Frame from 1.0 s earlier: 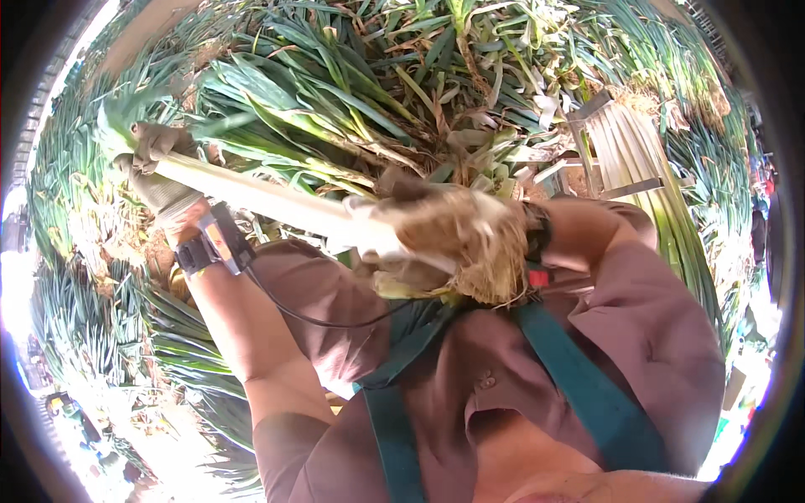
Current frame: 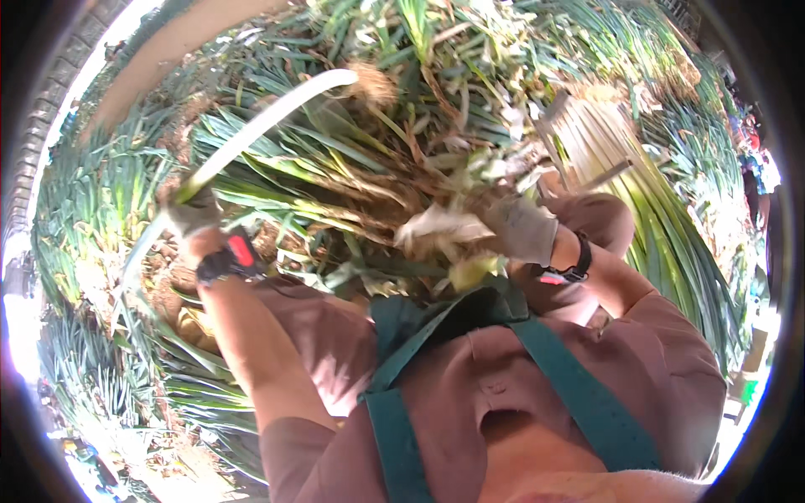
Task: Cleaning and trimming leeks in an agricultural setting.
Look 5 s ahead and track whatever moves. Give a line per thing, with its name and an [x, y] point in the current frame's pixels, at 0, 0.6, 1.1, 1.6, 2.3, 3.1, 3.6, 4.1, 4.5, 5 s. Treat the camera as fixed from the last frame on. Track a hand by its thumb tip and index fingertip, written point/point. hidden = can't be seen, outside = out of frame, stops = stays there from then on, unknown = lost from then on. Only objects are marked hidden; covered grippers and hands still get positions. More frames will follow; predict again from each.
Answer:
large leek with long white stalk: [226, 153] [418, 39] outside hidden [668, 200] [644, 184] hidden hidden hidden hidden
slender leek with green leaves: hidden hidden hidden hidden hidden hidden hidden [351, 176] [361, 129] [360, 171]
left hand: [174, 178]/[188, 168] [337, 128]/[305, 95] [481, 76]/[463, 54] [588, 128]/[588, 112] [648, 216]/[647, 208] [645, 142]/[647, 142] [309, 97]/[315, 99] [252, 192]/[263, 193] [271, 192]/[279, 192] [320, 157]/[333, 153]
right hand: [482, 235]/[476, 201] outside/[442, 8] [551, 32]/[553, 16] unknown

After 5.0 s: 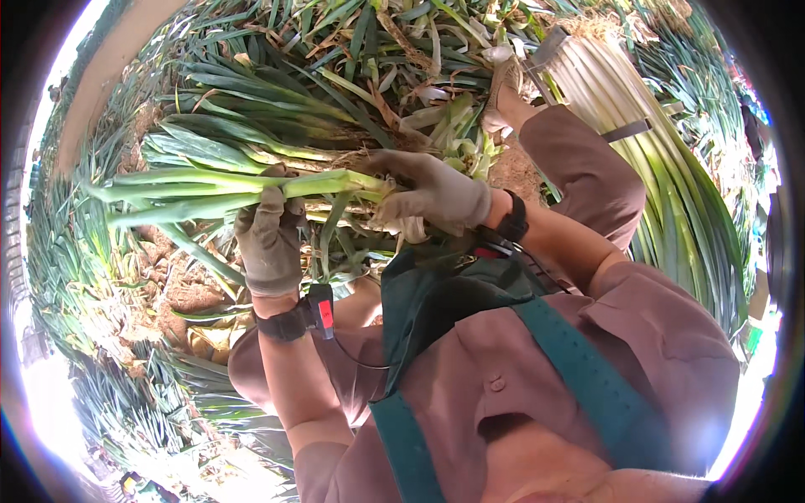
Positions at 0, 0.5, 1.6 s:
slender leek with green leaves: [314, 185] [288, 209] [156, 259]
left hand: [262, 187]/[279, 168] [207, 204]/[223, 193] [123, 311]/[130, 300]
right hand: [371, 200]/[367, 183] [377, 213]/[379, 200] [528, 200]/[528, 188]

